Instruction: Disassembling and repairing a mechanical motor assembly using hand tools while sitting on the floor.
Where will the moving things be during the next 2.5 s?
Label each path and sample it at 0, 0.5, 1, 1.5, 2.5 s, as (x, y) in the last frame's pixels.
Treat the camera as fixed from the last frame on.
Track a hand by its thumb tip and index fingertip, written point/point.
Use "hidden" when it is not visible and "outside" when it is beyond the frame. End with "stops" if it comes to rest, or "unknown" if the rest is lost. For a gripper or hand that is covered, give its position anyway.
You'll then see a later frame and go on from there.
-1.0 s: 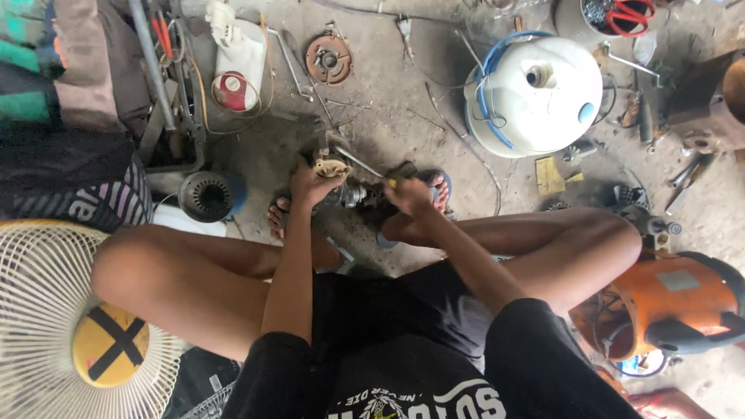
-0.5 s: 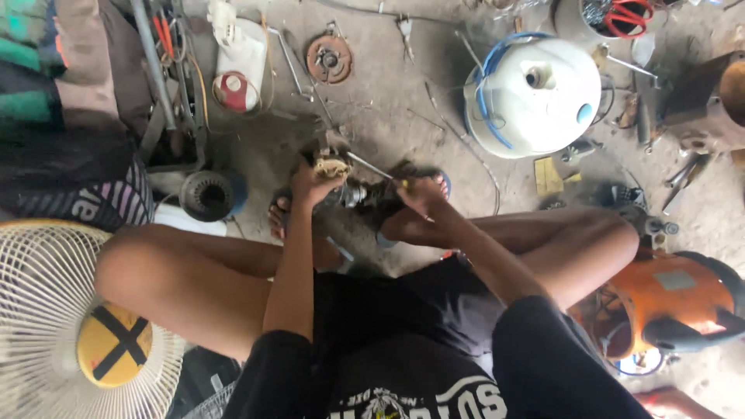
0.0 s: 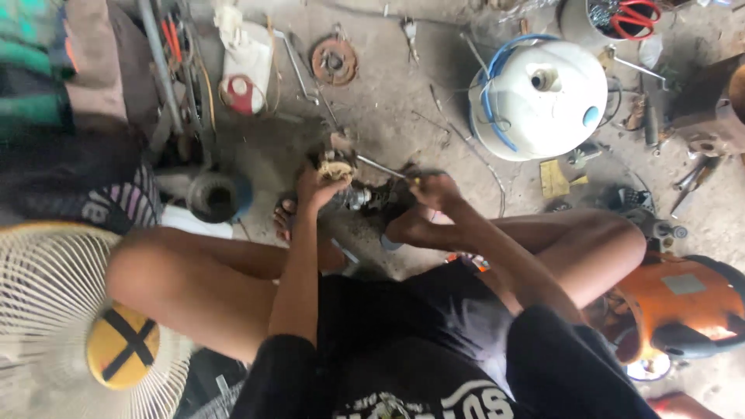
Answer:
left hand: (346, 177)/(304, 156) (349, 179)/(325, 167) (348, 178)/(312, 160) (344, 178)/(302, 156) (344, 189)/(307, 171)

